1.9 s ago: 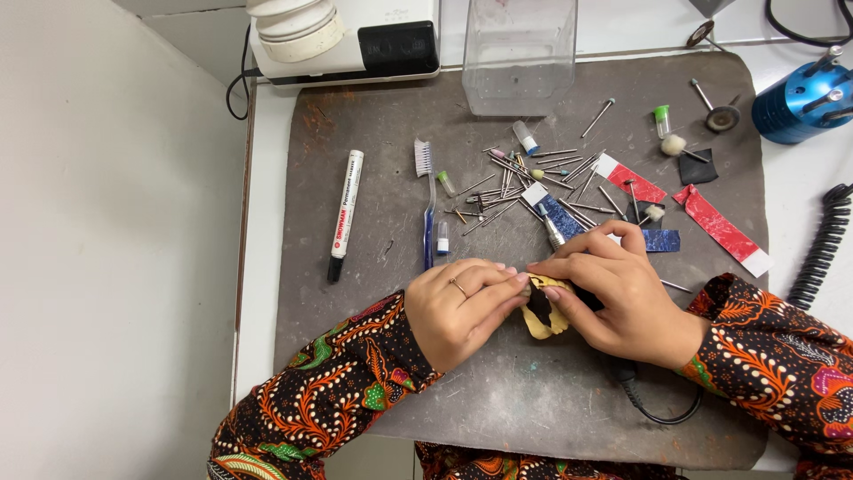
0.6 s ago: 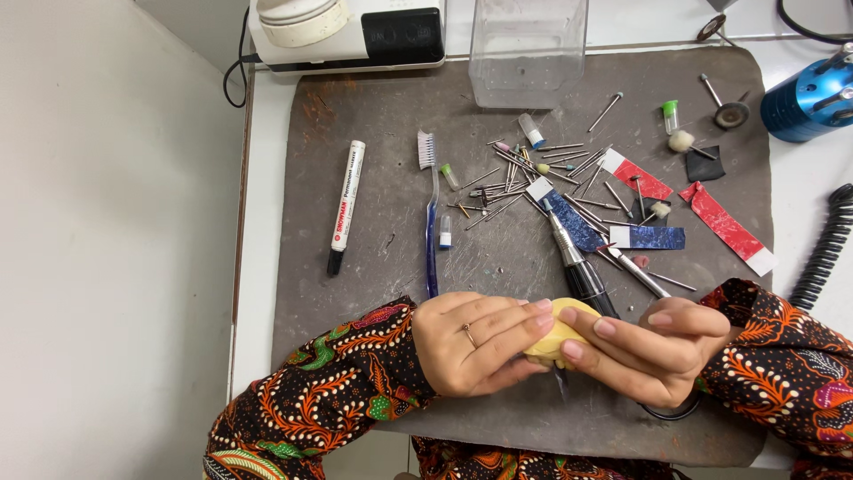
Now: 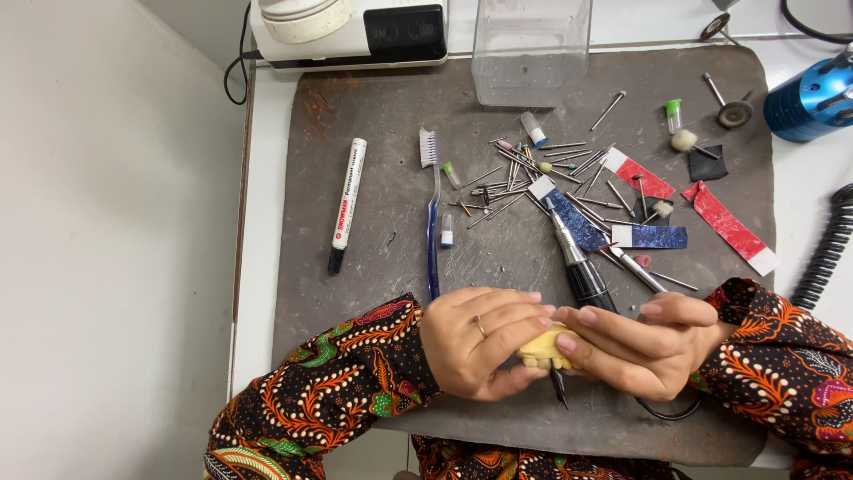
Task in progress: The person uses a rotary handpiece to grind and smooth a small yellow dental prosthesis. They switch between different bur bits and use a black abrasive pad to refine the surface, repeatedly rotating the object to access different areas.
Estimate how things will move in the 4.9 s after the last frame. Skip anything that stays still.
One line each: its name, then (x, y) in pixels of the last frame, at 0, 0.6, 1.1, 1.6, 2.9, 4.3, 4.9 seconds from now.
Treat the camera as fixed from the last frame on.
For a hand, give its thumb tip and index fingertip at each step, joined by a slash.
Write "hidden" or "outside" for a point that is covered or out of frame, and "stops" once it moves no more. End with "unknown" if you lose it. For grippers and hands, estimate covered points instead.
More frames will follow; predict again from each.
yellow dental cast: (548, 344) (537, 322) (538, 326) (534, 329) (536, 335) (535, 337) (538, 323)
small tooth crown: (537, 361) (534, 328) (534, 333) (532, 332) (539, 327) (538, 332) (535, 318)
black abrasive piece: (558, 385) (549, 361) (552, 366) (548, 369) (557, 359) (552, 370) (557, 344)
left hand: (542, 366)/(539, 318) (541, 339)/(539, 298) (541, 345)/(543, 307) (541, 345)/(542, 311) (543, 340)/(544, 314) (541, 343)/(543, 316) (538, 326)/(536, 298)
right hand: (576, 356)/(567, 338) (567, 324)/(556, 339) (574, 330)/(560, 340) (571, 323)/(550, 346) (568, 329)/(556, 327) (579, 317)/(551, 340) (572, 326)/(563, 330)

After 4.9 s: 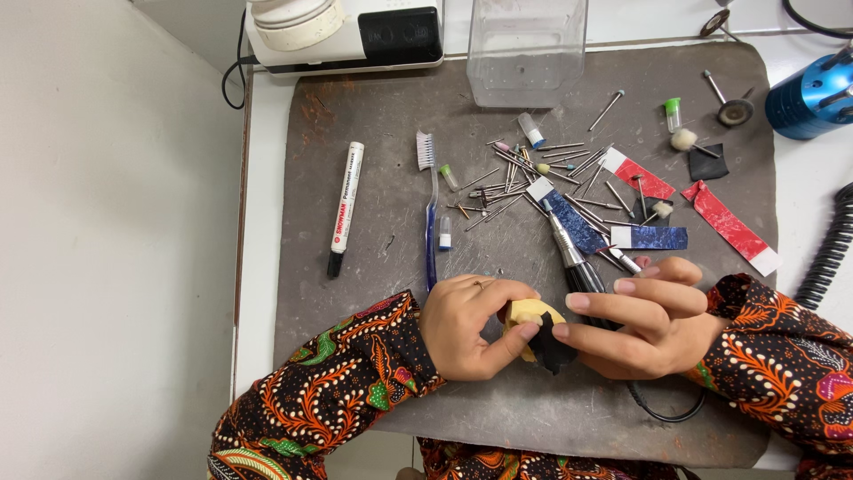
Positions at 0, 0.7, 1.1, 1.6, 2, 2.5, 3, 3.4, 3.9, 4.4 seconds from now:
small tooth crown: (529, 319) (526, 297) (527, 300) (529, 299) hidden hidden hidden (518, 276) (526, 281) (512, 273)
black abrasive piece: (552, 345) (542, 319) (539, 309) (539, 314) (539, 307) (541, 311) (543, 308) (540, 306) (564, 253) (498, 238)
black corded rotary handpiece: (586, 285) (586, 285) (586, 285) (586, 285) (586, 285) (586, 285) (586, 285) (586, 285) (586, 285) (600, 303)
left hand: (532, 327)/(530, 298) (527, 309)/(535, 277) (523, 308)/(528, 292) (521, 306)/(529, 293) (521, 305)/(525, 291) (521, 304)/(525, 292) (526, 308)/(518, 299) (517, 283)/(516, 270) (516, 288)/(532, 271) (504, 283)/(517, 262)
right hand: (568, 326)/(558, 331) (569, 307)/(543, 305) (565, 307)/(543, 297) (566, 306)/(545, 303) (564, 303)/(544, 295) (567, 306)/(541, 298) (568, 304)/(544, 297) (567, 300)/(545, 293) (587, 255)/(575, 243) (550, 289)/(549, 219)

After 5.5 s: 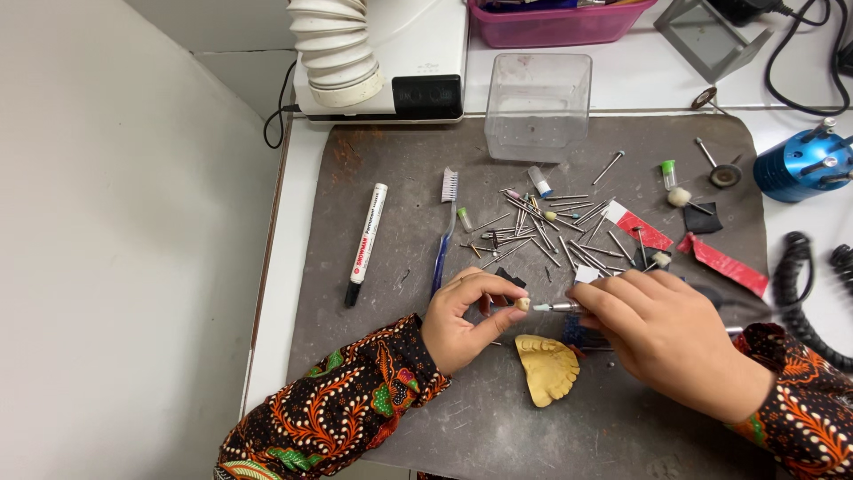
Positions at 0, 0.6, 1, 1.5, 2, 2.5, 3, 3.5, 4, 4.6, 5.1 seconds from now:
small tooth crown: (522, 304) (525, 306) (526, 307) (523, 305) (522, 305) (525, 309) (531, 313) (534, 318) (511, 288) (506, 284) (504, 283)
black corded rotary handpiece: (626, 299) (627, 296) (629, 296) (630, 298) (631, 298) (627, 297) (626, 291) (630, 293) (634, 278) (640, 274) (633, 273)
left hand: (520, 316)/(519, 297) (522, 317)/(521, 299) (523, 318)/(522, 300) (520, 318)/(520, 297) (520, 316)/(519, 296) (522, 319)/(524, 299) (527, 322)/(529, 301) (531, 326)/(532, 304) (511, 299)/(507, 282) stops
right hand: (593, 323)/(579, 293) (585, 310)/(573, 282) (584, 308)/(575, 283) (580, 311)/(576, 287) (581, 313)/(572, 286) (580, 310)/(573, 283) (577, 306)/(570, 279) (581, 306)/(594, 288) (582, 273)/(601, 257) (568, 343)/(564, 303) (610, 292)/(601, 246)

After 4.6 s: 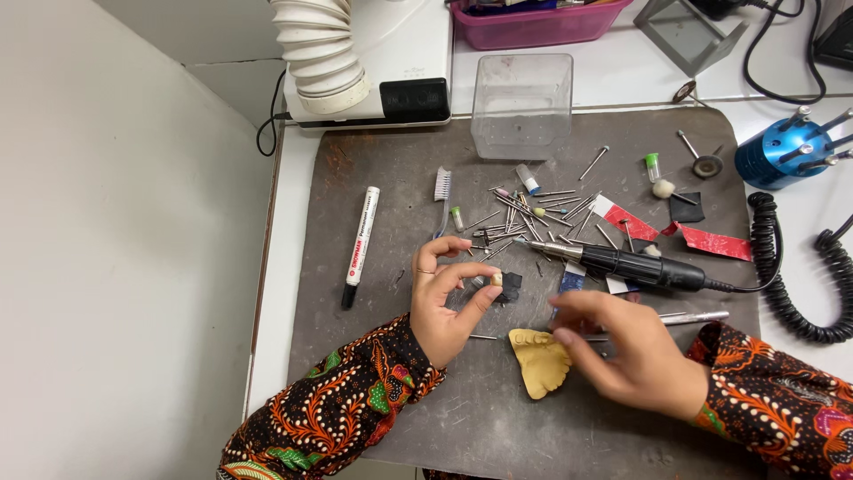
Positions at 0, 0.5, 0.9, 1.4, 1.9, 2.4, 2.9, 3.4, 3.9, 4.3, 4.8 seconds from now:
small tooth crown: (496, 279) (494, 278) (493, 277) (493, 283) (506, 300) (509, 304) (510, 312) (533, 365) (474, 330) (474, 391) (532, 411)
black corded rotary handpiece: (624, 264) (618, 263) (724, 225) (686, 263) (653, 296) (645, 322) (653, 294) (534, 322) (484, 306) (515, 358) (562, 367)
left hand: (497, 292)/(493, 274) (496, 292)/(492, 274) (495, 291)/(490, 273) (493, 294)/(489, 278) (502, 311)/(503, 292) (506, 315)/(510, 298) (510, 323)/(516, 310) (523, 372)/(537, 369) (467, 337)/(482, 332) (465, 397)/(484, 390) (519, 415)/(539, 406)
right hand: (557, 334)/(552, 296) (597, 284)/(587, 239) (731, 252)/(692, 246) outside/(845, 177) (606, 304)/(573, 256) (587, 318)/(570, 287) (584, 273)/(586, 234) (543, 297)/(503, 251) outside (544, 368)/(518, 322) (531, 357)/(535, 301)

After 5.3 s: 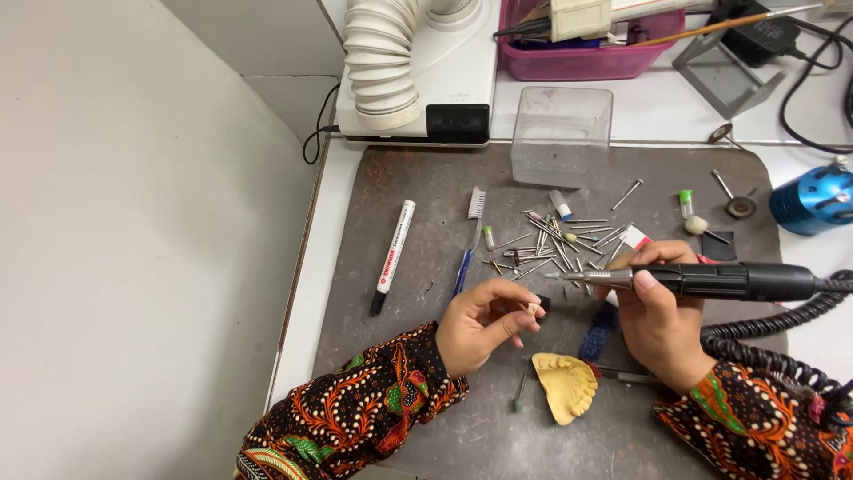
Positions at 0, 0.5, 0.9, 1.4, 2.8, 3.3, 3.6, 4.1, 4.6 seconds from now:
small tooth crown: (533, 309) (533, 306) (530, 306) (535, 323) stops
black corded rotary handpiece: (693, 280) (671, 307) (680, 272) (660, 354) (660, 361) stops
left hand: (529, 321)/(536, 305) (527, 316)/(532, 298) (525, 317)/(530, 299) (529, 333)/(532, 312) stops
right hand: (639, 278)/(639, 262) (618, 303)/(615, 272) (634, 276)/(628, 261) (597, 351)/(589, 317) (596, 356)/(586, 326) stops

